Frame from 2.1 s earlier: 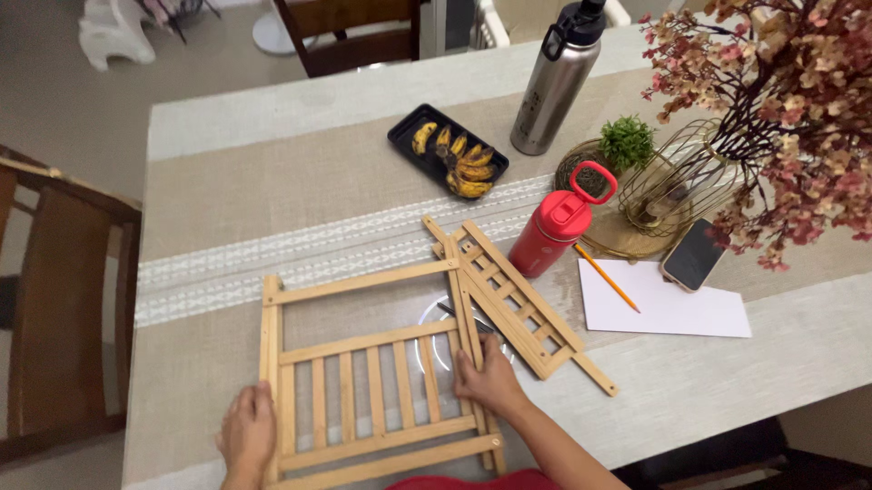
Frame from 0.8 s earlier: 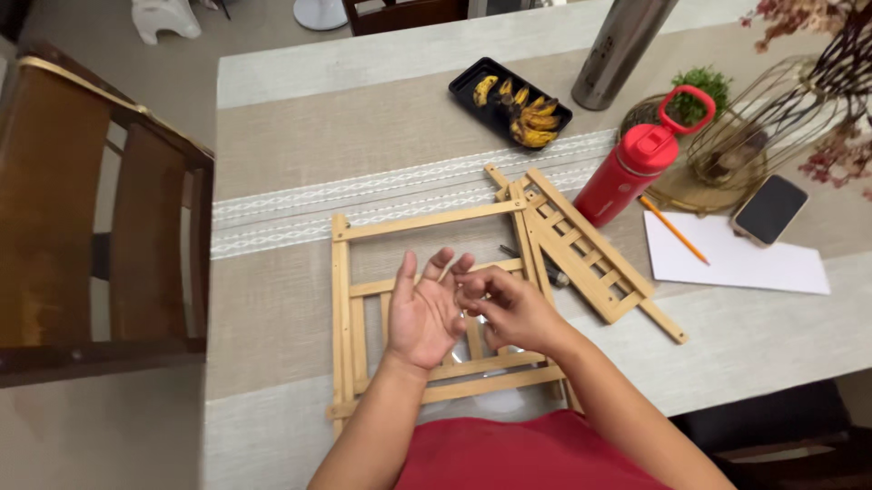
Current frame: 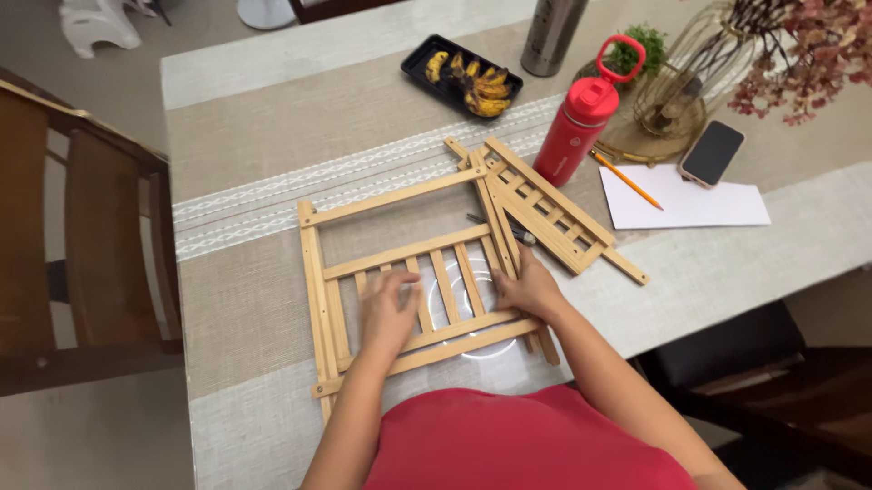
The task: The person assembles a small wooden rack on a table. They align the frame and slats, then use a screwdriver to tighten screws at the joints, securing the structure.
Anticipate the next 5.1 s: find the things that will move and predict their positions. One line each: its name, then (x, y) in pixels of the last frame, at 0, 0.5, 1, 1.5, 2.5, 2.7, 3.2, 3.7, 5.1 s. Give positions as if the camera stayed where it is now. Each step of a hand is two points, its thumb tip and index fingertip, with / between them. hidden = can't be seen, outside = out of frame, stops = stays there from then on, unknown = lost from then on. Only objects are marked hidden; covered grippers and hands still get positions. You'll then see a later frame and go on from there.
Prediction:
wooden folding rack with slatted shelf: (416, 279) (418, 282) (406, 214) (412, 164) (375, 183) (358, 173) (344, 172) (342, 228) (368, 225)
left hand: (415, 292)/(412, 281) (349, 320)/(336, 307) (421, 255)/(408, 235) (420, 160)/(416, 149) (468, 267)/(378, 222) (434, 266)/(416, 247) (376, 263)/(340, 230) (256, 308)/(270, 253) (220, 230)/(265, 232)
right hand: (496, 276)/(516, 246) (498, 267)/(506, 257) (494, 227)/(509, 210) (475, 229)/(508, 205) (418, 299)/(418, 243) (415, 333)/(414, 242) (414, 300)/(388, 257) (477, 161)/(474, 132) (480, 181)/(467, 180)

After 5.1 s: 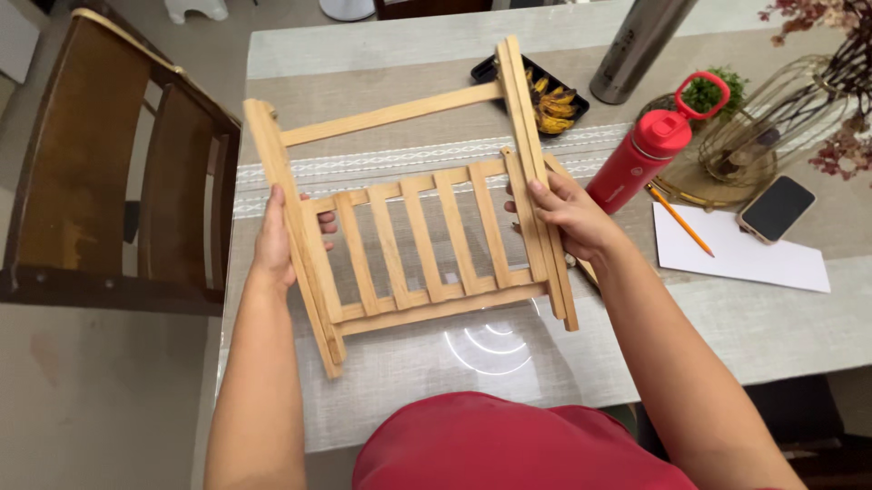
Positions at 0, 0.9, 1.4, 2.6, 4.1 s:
wooden folding rack with slatted shelf: (416, 211) (443, 234) (443, 244) (450, 218) (441, 198)
left hand: (277, 191)/(317, 201) (328, 239)/(324, 219) (344, 247)/(335, 229) (321, 268)/(312, 195) (291, 205)/(338, 200)
right hand: (535, 186)/(521, 183) (551, 215)/(548, 193) (546, 214)/(542, 205) (583, 187)/(566, 184) (583, 192)/(576, 175)

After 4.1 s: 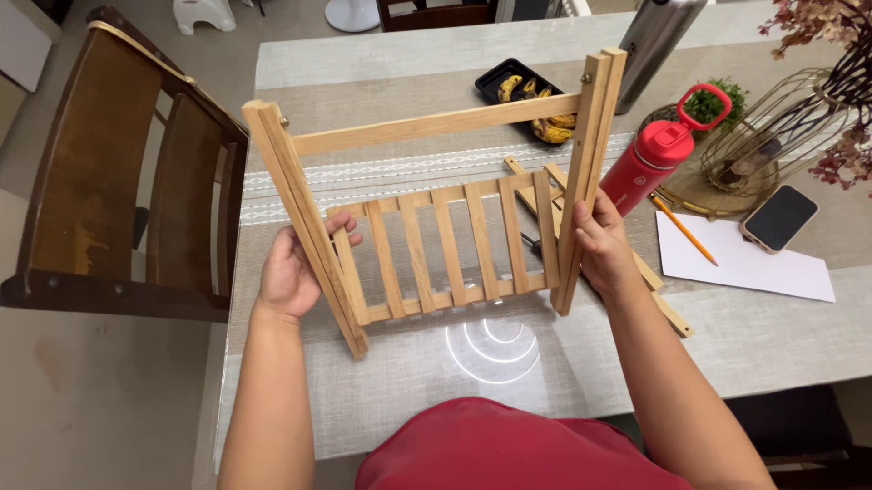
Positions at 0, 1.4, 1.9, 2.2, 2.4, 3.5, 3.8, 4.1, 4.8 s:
wooden folding rack with slatted shelf: (443, 211) (456, 222) (450, 214) (471, 221) (473, 222) (493, 225) (491, 222) (492, 226) (501, 223)
left hand: (296, 218)/(342, 213) (381, 313)/(382, 285) (421, 305)/(410, 278) (444, 322)/(426, 284) (444, 322)/(433, 284) (382, 339)/(436, 299) (349, 319)/(427, 293) (414, 282)/(465, 283) (386, 279)/(437, 270)
right hand: (583, 205)/(575, 189) (568, 177)/(560, 157) (491, 104)/(503, 74) (522, 91)/(513, 80) (506, 118)/(513, 118) (458, 259)/(460, 245) (464, 252)/(462, 246) (470, 249)/(468, 232) (484, 245)/(480, 230)

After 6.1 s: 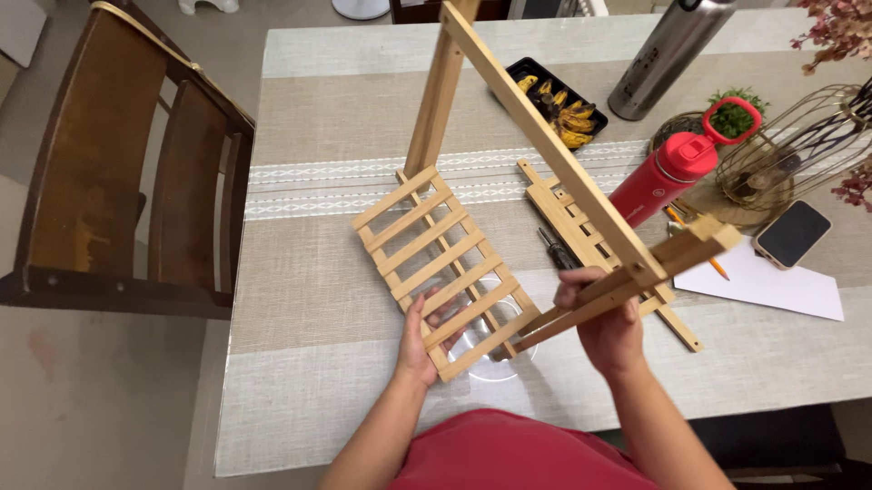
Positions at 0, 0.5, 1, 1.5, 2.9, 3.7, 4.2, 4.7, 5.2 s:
wooden folding rack with slatted shelf: (497, 231) (492, 225) (469, 224) (447, 234) (435, 264) (438, 254) (445, 208) (456, 284) (449, 273)
left hand: (417, 294)/(438, 286) (461, 312)/(466, 291) (464, 322)/(464, 285) (464, 291)/(463, 276) (338, 259)/(336, 257) (305, 230)/(339, 237) (278, 182)/(329, 189) (304, 260)/(297, 223) (336, 258)/(332, 231)
right hand: (635, 275)/(569, 276) (672, 240)/(611, 250) (646, 220)/(588, 244) (630, 228)/(576, 256) (586, 206)/(530, 205) (566, 188)/(534, 205) (637, 166)/(574, 167) (615, 199)/(596, 205) (546, 234)/(552, 195)

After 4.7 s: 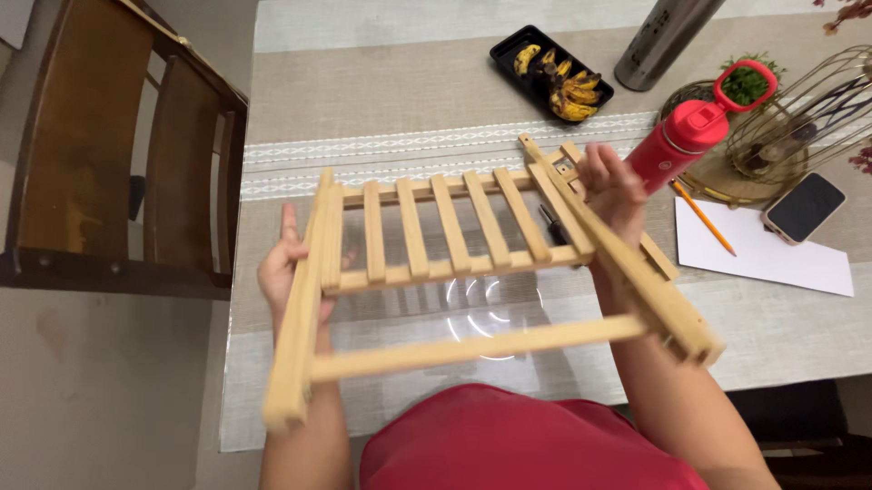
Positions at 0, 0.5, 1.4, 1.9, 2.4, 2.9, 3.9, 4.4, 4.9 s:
wooden folding rack with slatted shelf: (456, 265) (449, 254) (460, 261) (467, 277) (422, 186) (393, 205) (422, 220) stops
left hand: (298, 244)/(290, 206) (331, 241)/(327, 213) (301, 235)/(312, 201) (357, 257)/(339, 209) (325, 220)/(322, 232) (301, 215)/(303, 231) (423, 184)/(416, 169) (446, 206)/(446, 193) (462, 251)/(455, 230)
right hand: (621, 174)/(601, 181) (549, 212)/(555, 171) (567, 184)/(556, 163) (564, 197)/(548, 183) (589, 174)/(548, 208) (480, 212)/(490, 199) (426, 193)/(418, 166) (462, 203)/(452, 188) (528, 269)/(522, 247)

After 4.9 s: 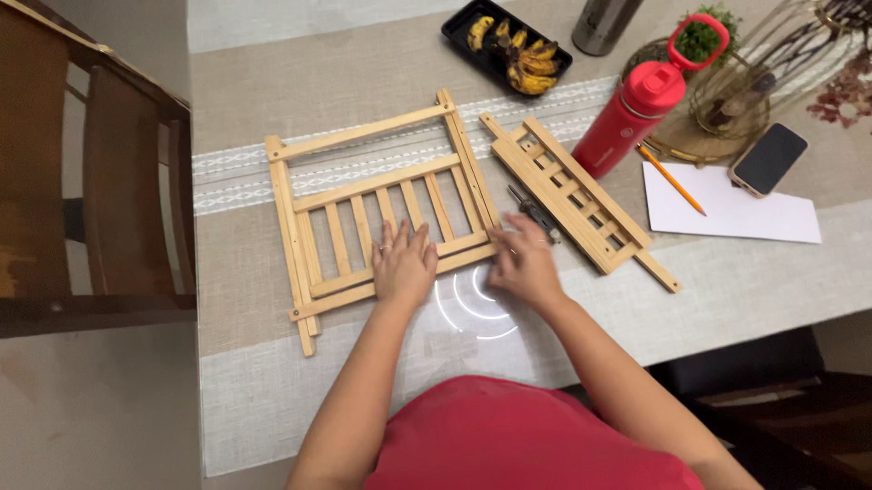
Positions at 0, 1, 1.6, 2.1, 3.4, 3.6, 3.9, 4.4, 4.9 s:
wooden folding rack with slatted shelf: (384, 215) (384, 215) (384, 215) (386, 226) (404, 271) (403, 267) (396, 251) stops
black-handled screwdriver: (535, 215) (546, 231) (538, 255) (562, 258) (526, 191) (519, 169) (521, 153) stops
left hand: (433, 244)/(424, 223) (433, 256)/(429, 236) (487, 274)/(486, 258) (467, 271)/(479, 245) (479, 163)/(478, 161) (480, 166)/(474, 166) (466, 154)/(460, 153) (458, 138)/(456, 147) (454, 150)/(448, 147)
right hand: (500, 255)/(492, 234) (566, 237)/(558, 228) (547, 257)/(555, 243) (572, 251)/(580, 246) (545, 233)/(539, 224) (532, 208)/(527, 196) (497, 147)/(488, 151) (481, 140)/(477, 146) (476, 149)/(471, 150)

